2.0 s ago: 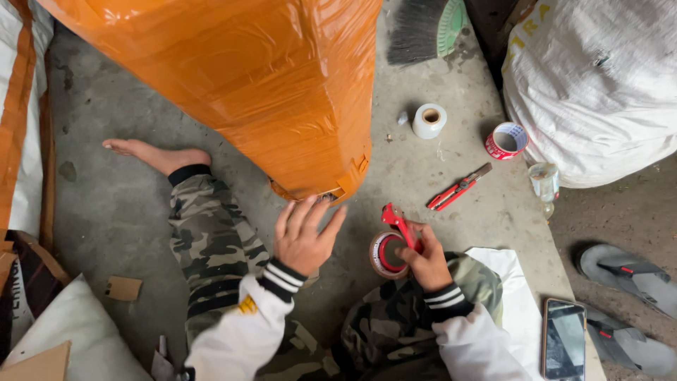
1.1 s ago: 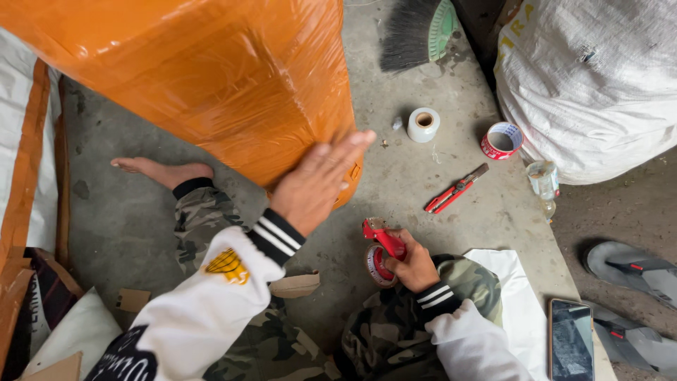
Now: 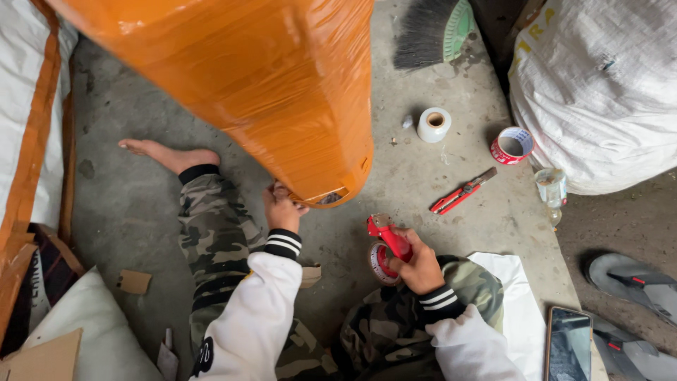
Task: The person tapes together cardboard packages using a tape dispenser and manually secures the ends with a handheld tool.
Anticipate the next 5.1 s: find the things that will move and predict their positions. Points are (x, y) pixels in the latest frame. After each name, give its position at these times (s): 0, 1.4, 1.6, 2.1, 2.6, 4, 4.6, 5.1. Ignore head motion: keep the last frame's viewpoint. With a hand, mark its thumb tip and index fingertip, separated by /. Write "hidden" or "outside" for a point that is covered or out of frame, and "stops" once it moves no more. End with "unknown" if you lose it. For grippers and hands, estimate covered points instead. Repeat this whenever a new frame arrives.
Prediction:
red tape dispenser: (388, 248) (399, 219) (389, 204) (390, 201) (387, 206) (396, 241) (392, 266) (397, 274)
tall orange tape-wrapped package: (270, 83) (280, 67) (280, 67) (280, 67) (280, 67) (280, 67) (304, 88) (300, 74)
left hand: (281, 183)/(283, 178) (365, 174)/(361, 167) (355, 163)/(358, 159) (349, 157)/(362, 154) (341, 194)/(364, 160) (351, 242)/(355, 232) (325, 191)/(332, 196) (383, 238)/(382, 239)
right hand: (392, 263)/(394, 232) (407, 248)/(405, 215) (400, 232)/(393, 202) (399, 228)/(393, 197) (395, 234)/(391, 202) (397, 255)/(397, 231) (393, 289)/(401, 256) (400, 298)/(401, 268)

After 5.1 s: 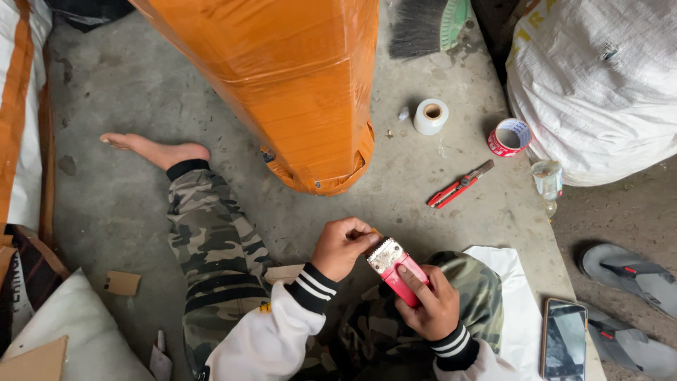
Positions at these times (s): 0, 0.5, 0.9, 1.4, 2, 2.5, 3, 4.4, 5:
red tape dispenser: (397, 271) (392, 229) (379, 214) (379, 219) (388, 235) (373, 215) (369, 256) (394, 253) (398, 260)
left hand: (380, 235)/(379, 235) (360, 175)/(364, 172) (348, 164)/(359, 153) (350, 168)/(350, 145) (350, 187)/(347, 161) (352, 190)/(353, 163) (349, 206)/(345, 189) (341, 198)/(343, 203) (376, 225)/(371, 227)
right hand: (400, 295)/(400, 265) (397, 262)/(397, 225) (385, 244)/(385, 209) (383, 251)/(382, 216) (389, 265)/(388, 229) (376, 245)/(371, 207) (377, 262)/(372, 244) (395, 276)/(407, 243) (402, 290)/(401, 255)

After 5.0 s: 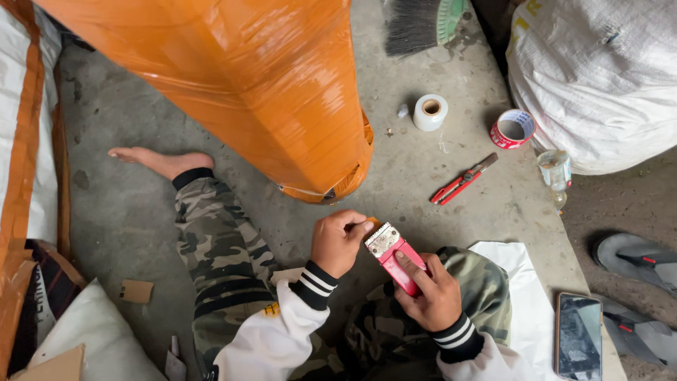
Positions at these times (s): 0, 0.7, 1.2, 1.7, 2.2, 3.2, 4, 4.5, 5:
red tape dispenser: (396, 258) (375, 201) (372, 197) (375, 200) (398, 221) (407, 234) (382, 264) (383, 242) (383, 244)
left hand: (372, 224)/(367, 226) (337, 162)/(344, 152) (323, 149)/(331, 140) (327, 189)/(355, 155) (341, 199)/(358, 154) (352, 241)/(351, 215) (340, 207)/(342, 203) (336, 178)/(356, 165) (340, 212)/(347, 165)
right hand: (401, 289)/(398, 254) (384, 230)/(378, 196) (378, 228)/(375, 194) (380, 230)/(379, 195) (407, 253)/(403, 218) (411, 250)/(407, 223) (385, 295)/(382, 261) (386, 271)/(386, 237) (383, 273)/(384, 238)

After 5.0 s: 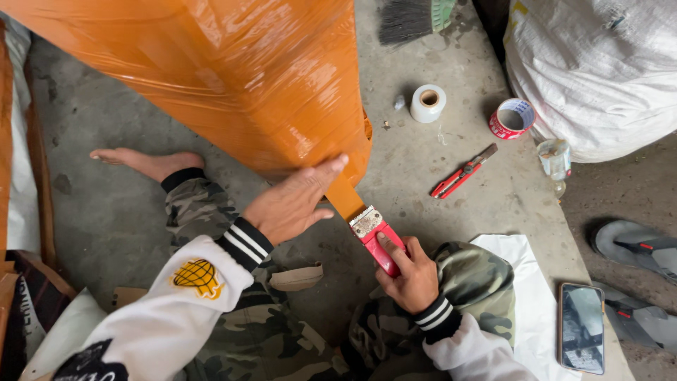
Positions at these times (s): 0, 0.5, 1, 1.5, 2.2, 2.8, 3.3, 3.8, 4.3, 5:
red tape dispenser: (379, 239) (373, 239) (370, 240) (393, 250) (411, 258) (404, 265) (399, 212) (394, 208) (397, 215) (386, 209)
tall orange tape-wrapped package: (249, 74) (249, 74) (249, 74) (249, 74) (276, 87) (269, 77) stops
left hand: (334, 209)/(341, 161) (327, 219)/(347, 176) (329, 209)/(358, 187) (333, 222)/(330, 220) (345, 190)/(363, 196) (379, 225)/(377, 224) (351, 158)/(360, 147) (355, 138)/(369, 132) (364, 165)/(349, 140) (359, 172)/(348, 148)
right hand: (379, 269)/(380, 234) (376, 272)/(372, 234) (367, 235)/(362, 215) (393, 261)/(394, 231) (409, 282)/(424, 248) (407, 295)/(408, 260) (403, 243)/(403, 208) (397, 239)/(397, 203) (399, 243)/(400, 209) (396, 238)/(389, 201)

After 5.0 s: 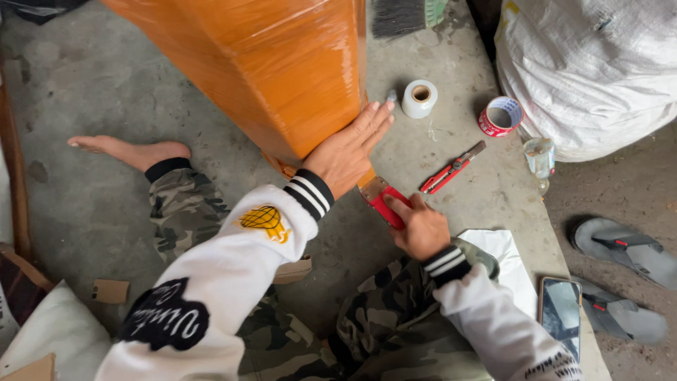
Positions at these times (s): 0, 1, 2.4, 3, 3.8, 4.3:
red tape dispenser: (385, 201) (402, 254) (382, 221) (366, 200) (388, 258) (412, 241)
tall orange tape-wrapped package: (273, 70) (273, 70) (273, 70) (273, 70) (295, 73) (307, 66)
left hand: (361, 163)/(351, 138) (351, 204)/(363, 213) (346, 210)/(364, 159) (334, 201)/(364, 173) (298, 176)/(304, 181) (346, 182)/(356, 189)
right hand: (394, 230)/(388, 194) (403, 279)/(410, 249) (380, 251)/(384, 216) (373, 226)/(369, 193) (391, 268)/(391, 238) (411, 266)/(424, 230)

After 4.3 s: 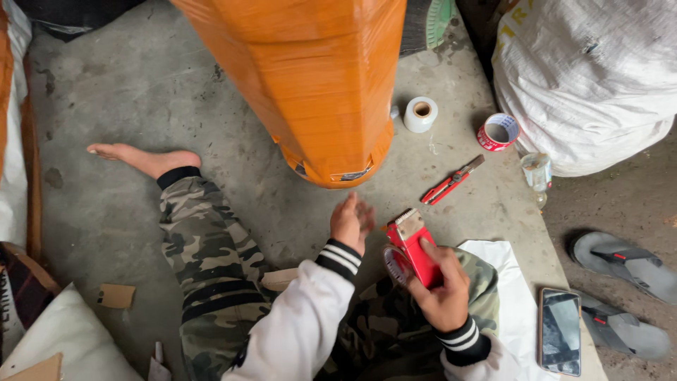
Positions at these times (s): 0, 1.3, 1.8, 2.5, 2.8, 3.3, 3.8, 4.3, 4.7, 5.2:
red tape dispenser: (411, 250) (391, 210) (391, 210) (384, 202) (388, 246) (412, 239) (413, 248) (413, 252) (419, 243) (399, 211)
tall orange tape-wrapped package: (313, 78) (311, 67) (311, 67) (311, 67) (311, 67) (311, 67) (321, 67) (321, 54) stops
left hand: (348, 190)/(358, 198) (372, 170)/(389, 156) (371, 166)/(368, 141) (365, 174)/(379, 144) (361, 201)/(363, 179) (301, 179)/(302, 179) (345, 193)/(353, 198) (388, 218)/(389, 219) (382, 168)/(380, 166) (373, 170)/(392, 148)
right hand: (411, 274)/(424, 239) (392, 240)/(395, 205) (389, 241)/(396, 206) (388, 233)/(385, 192) (389, 235)/(387, 222) (407, 261)/(424, 231) (412, 270)/(425, 238) (414, 282)/(416, 249) (417, 273)/(424, 239) (399, 241)/(403, 206)

